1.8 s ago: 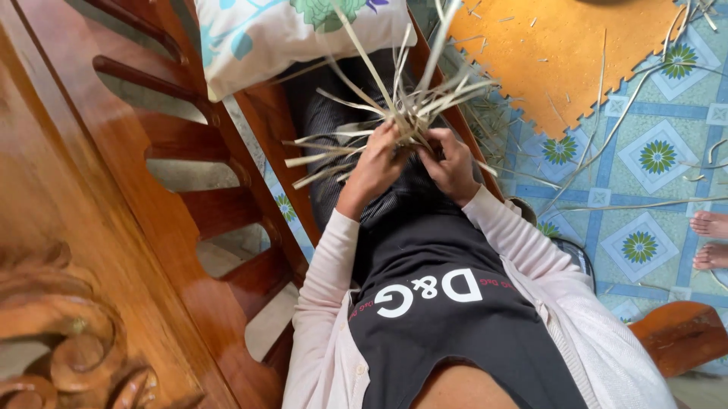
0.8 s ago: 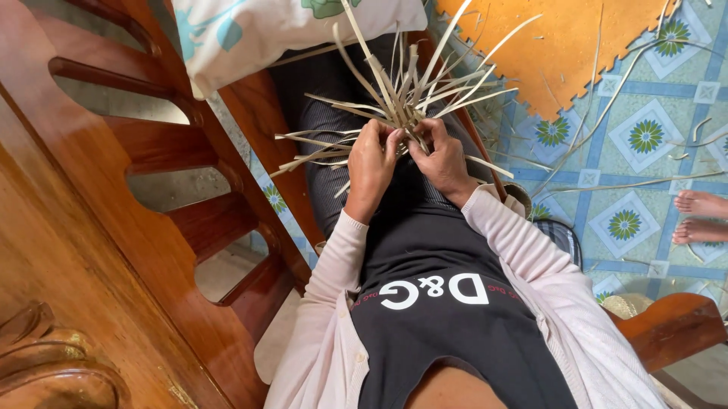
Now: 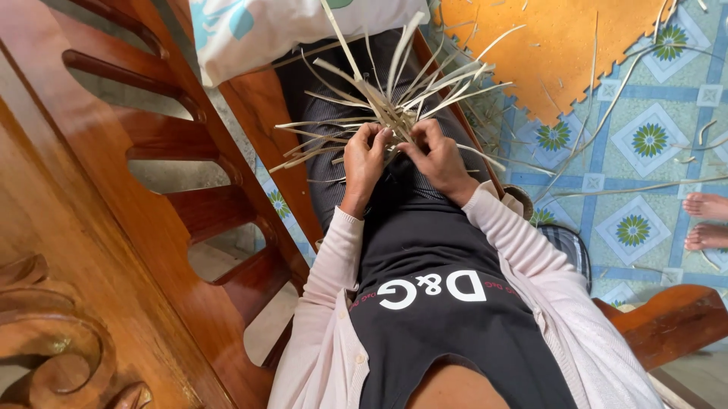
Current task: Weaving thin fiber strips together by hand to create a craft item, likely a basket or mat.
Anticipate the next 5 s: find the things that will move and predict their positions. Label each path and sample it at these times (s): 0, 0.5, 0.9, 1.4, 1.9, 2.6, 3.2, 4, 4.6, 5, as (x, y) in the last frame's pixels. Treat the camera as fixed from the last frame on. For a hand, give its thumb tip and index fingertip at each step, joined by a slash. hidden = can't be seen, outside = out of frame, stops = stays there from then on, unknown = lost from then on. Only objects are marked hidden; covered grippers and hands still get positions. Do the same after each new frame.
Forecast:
partly woven straw basket with loose strips: (399, 128) (417, 148) (421, 158) (421, 157) (424, 156) (422, 156) stops
left hand: (389, 128)/(387, 134) (410, 144)/(408, 146) (416, 148)/(414, 148) (418, 146)/(418, 149) (420, 154)/(417, 152) (417, 150)/(423, 151) (422, 149)/(421, 143) (422, 148)/(423, 148) stops
right hand: (401, 144)/(412, 133) (436, 151)/(432, 130) (429, 165)/(427, 160) (417, 154)/(424, 140) (427, 150)/(424, 149) (431, 166)/(423, 162) (416, 141)/(416, 139) (427, 163)/(419, 163) (415, 144)/(415, 139) (422, 152)/(421, 146)

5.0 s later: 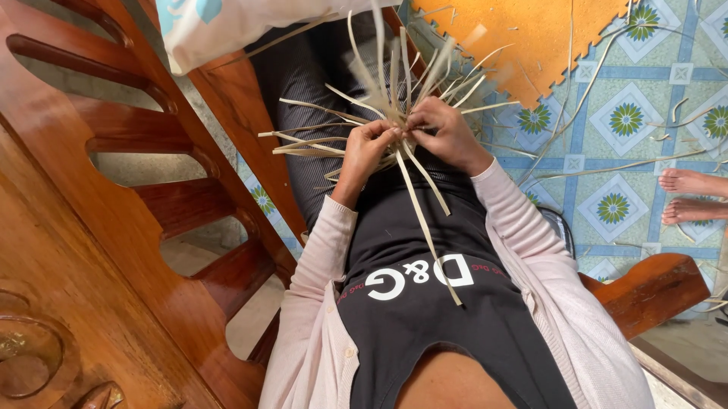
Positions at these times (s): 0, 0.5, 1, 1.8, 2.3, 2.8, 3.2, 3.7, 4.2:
partly woven straw basket with loose strips: (399, 135) (398, 138) (403, 136) (394, 138) (398, 133) (392, 140) (386, 144) (383, 147) (387, 152)
left hand: (405, 131)/(404, 132) (403, 135)/(407, 139) (406, 130)/(407, 132) (393, 122)/(393, 136) (403, 128)/(399, 133) (399, 125)/(397, 136) (391, 126)/(392, 138) (377, 140)/(376, 146) (393, 144)/(391, 145)
right hand: (405, 133)/(403, 126) (414, 146)/(408, 140) (408, 113)/(414, 111) (396, 145)/(395, 119) (405, 128)/(406, 117) (404, 151)/(397, 135) (375, 135)/(378, 130) (398, 142)/(397, 137) (386, 151)/(376, 135)

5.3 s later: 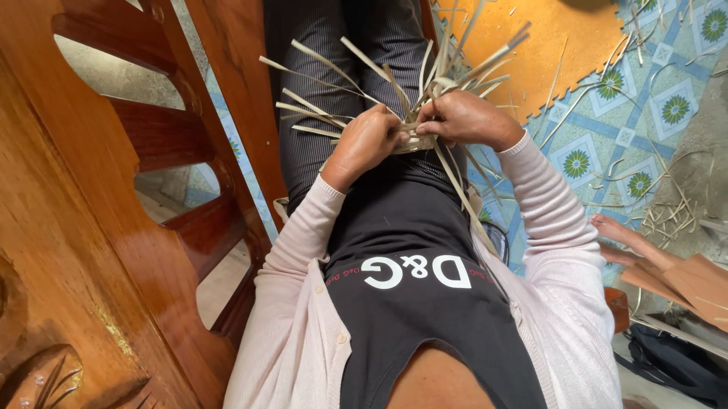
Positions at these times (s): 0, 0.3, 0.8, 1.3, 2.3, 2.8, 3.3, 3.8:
left hand: (404, 140)/(397, 136) (404, 142)/(400, 140) (405, 140)/(404, 139) (390, 138)/(390, 131) (407, 119)/(403, 116) (403, 122)/(407, 119) (416, 145)/(417, 139) (403, 140)/(403, 125)
right hand: (417, 131)/(418, 134) (416, 146)/(419, 140) (420, 144)/(421, 144) (444, 120)/(432, 98) (427, 121)/(424, 100) (435, 120)/(426, 96) (430, 126)/(424, 112) (421, 137)/(419, 126)

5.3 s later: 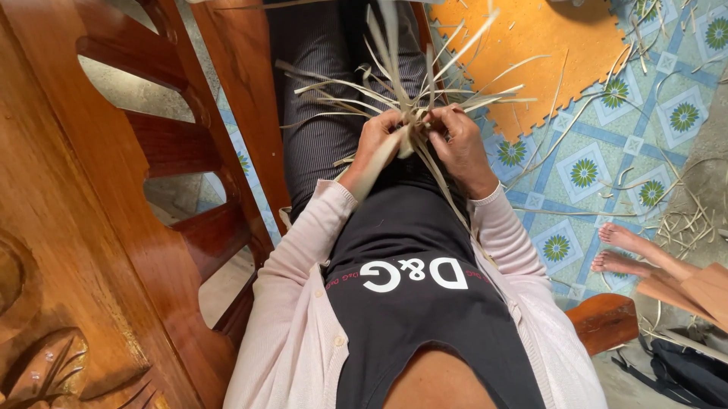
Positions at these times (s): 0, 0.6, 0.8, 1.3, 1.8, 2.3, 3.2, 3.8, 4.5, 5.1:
left hand: (418, 127)/(415, 125) (419, 119)/(415, 126) (404, 108)/(410, 119) (392, 121)/(386, 129) (396, 120)/(395, 117) (405, 117)/(398, 121) (414, 125)/(411, 121) (413, 123)/(414, 123) (404, 119)/(407, 117) (416, 122)/(416, 119)
right hand: (428, 129)/(424, 117) (419, 128)/(417, 110) (422, 125)/(413, 114) (418, 129)/(410, 116) (413, 138)/(407, 114) (436, 129)/(434, 113) (412, 114)/(421, 110) (413, 139)/(410, 135) (412, 129)/(415, 119) (411, 108)/(418, 105)

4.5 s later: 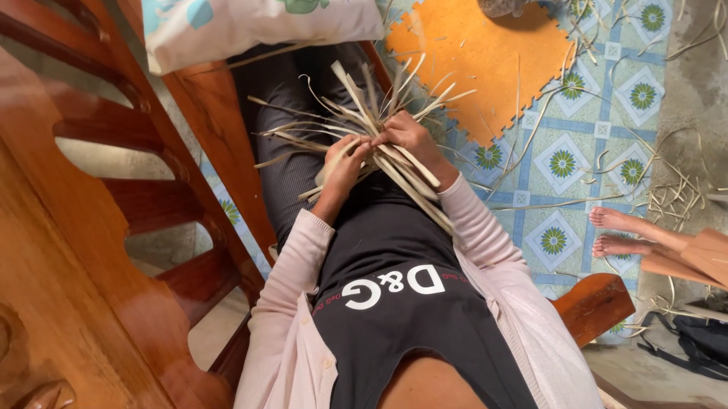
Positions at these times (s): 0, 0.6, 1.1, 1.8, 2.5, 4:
right hand: (371, 151)/(373, 142) (366, 132)/(373, 129) (378, 158)/(376, 154) (376, 129)/(381, 122) (385, 149)/(383, 139) (391, 139)/(381, 127)

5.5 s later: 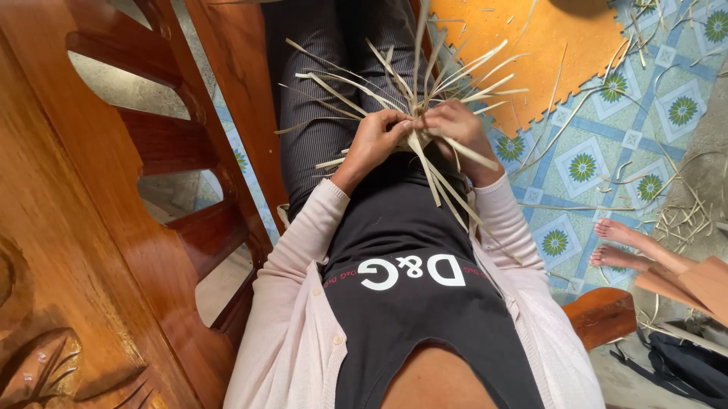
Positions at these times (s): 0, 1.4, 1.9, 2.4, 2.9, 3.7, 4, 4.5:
partly woven straw basket with loose strips: (414, 127) (413, 120) (408, 123) (412, 124) (416, 120) (417, 116) (418, 105) (412, 104)
right hand: (417, 131)/(417, 128) (415, 104)/(414, 105) (418, 126)/(418, 122) (423, 122)/(417, 123) (427, 95)/(433, 96) (428, 106)/(438, 106) (429, 113)/(443, 91) (427, 105)/(430, 99)

